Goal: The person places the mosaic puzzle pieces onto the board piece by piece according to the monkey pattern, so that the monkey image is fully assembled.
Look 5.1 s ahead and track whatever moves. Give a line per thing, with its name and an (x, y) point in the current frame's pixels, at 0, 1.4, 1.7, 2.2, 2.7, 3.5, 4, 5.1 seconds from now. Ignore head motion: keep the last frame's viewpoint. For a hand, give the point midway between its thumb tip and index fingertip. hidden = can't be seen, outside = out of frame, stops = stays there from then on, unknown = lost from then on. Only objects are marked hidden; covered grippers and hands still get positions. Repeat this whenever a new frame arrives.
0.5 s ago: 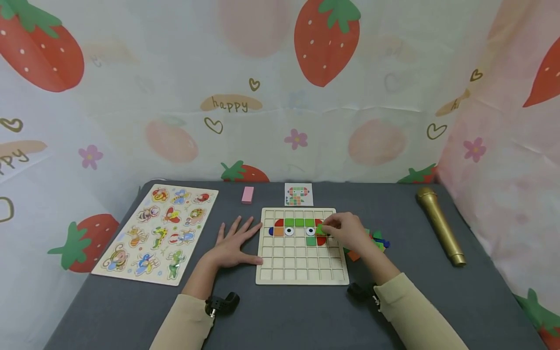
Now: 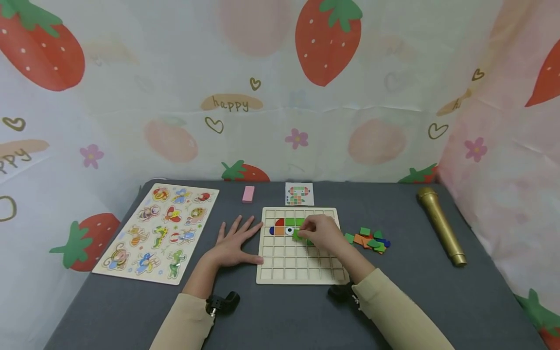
red quarter-circle tile: hidden hidden hidden hidden (369, 237) (350, 221) (322, 222) (280, 236)
right hand: (294, 230) (310, 227) (338, 226) (357, 228) (358, 231) (343, 218) (318, 218) (278, 231)

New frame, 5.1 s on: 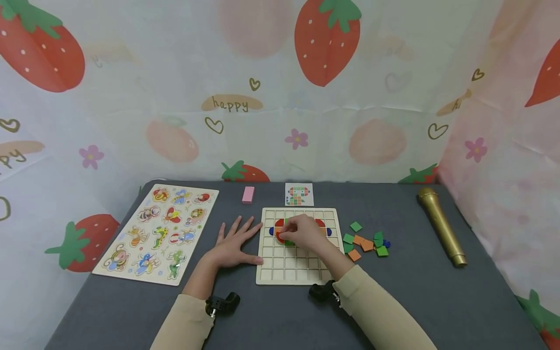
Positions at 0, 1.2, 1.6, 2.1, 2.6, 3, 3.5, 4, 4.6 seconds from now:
orange square tile: (359, 239) (359, 239) (359, 239) (358, 239) (358, 239) (357, 239) (359, 239) (355, 233) (331, 227)
right hand: (278, 232) (289, 228) (309, 227) (326, 230) (339, 231) (346, 235) (347, 235) (346, 227) (325, 221)

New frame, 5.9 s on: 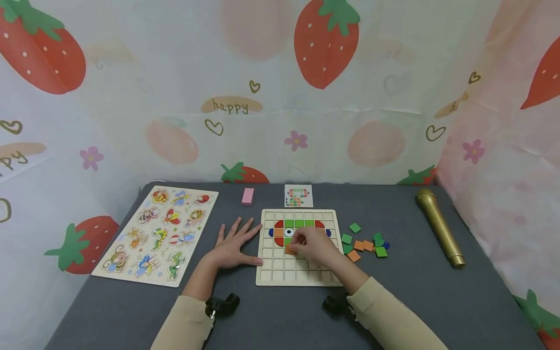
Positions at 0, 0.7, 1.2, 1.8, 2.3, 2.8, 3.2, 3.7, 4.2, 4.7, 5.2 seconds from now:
orange square tile: (359, 245) (359, 245) hidden hidden (360, 246) (359, 241) (348, 235) (323, 237) (305, 245) (300, 250) (299, 253)
right hand: (287, 243) (292, 242) (313, 236) (342, 233) (352, 239) (352, 237) (342, 231) (320, 232) (303, 238) (297, 243) (298, 245)

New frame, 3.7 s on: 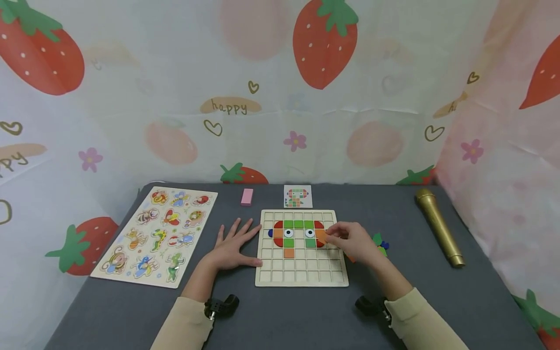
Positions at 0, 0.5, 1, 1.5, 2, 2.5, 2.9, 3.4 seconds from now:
orange square tile: (322, 237) (305, 245) (299, 250) stops
right hand: (319, 233) (302, 239) (296, 244) (297, 246) (319, 240) (337, 238) (347, 236) (351, 239)

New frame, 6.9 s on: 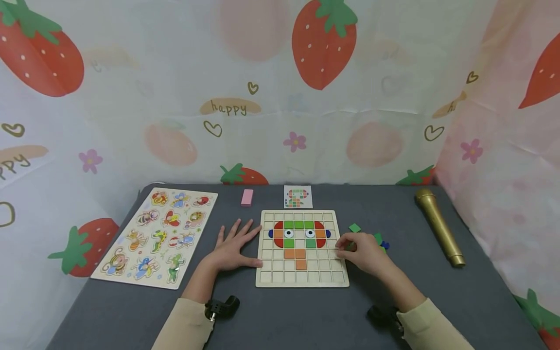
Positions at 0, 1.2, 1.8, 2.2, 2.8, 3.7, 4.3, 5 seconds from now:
orange square tile: hidden (355, 258) (339, 254) (325, 253) (303, 269) (301, 276) stops
right hand: (329, 246) (346, 255) (332, 247) (320, 244) (298, 261) (298, 263) (321, 245) (337, 232)

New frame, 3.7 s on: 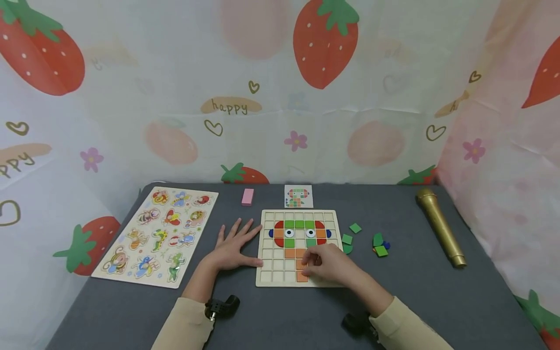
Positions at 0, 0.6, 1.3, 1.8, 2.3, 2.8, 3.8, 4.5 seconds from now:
dark green square tile: hidden hidden (346, 238) (347, 237) (341, 235) (324, 239) (285, 256) (288, 264)
right hand: (299, 262) (321, 245) (338, 232) (339, 235) (335, 234) (320, 237) (284, 250) (285, 257)

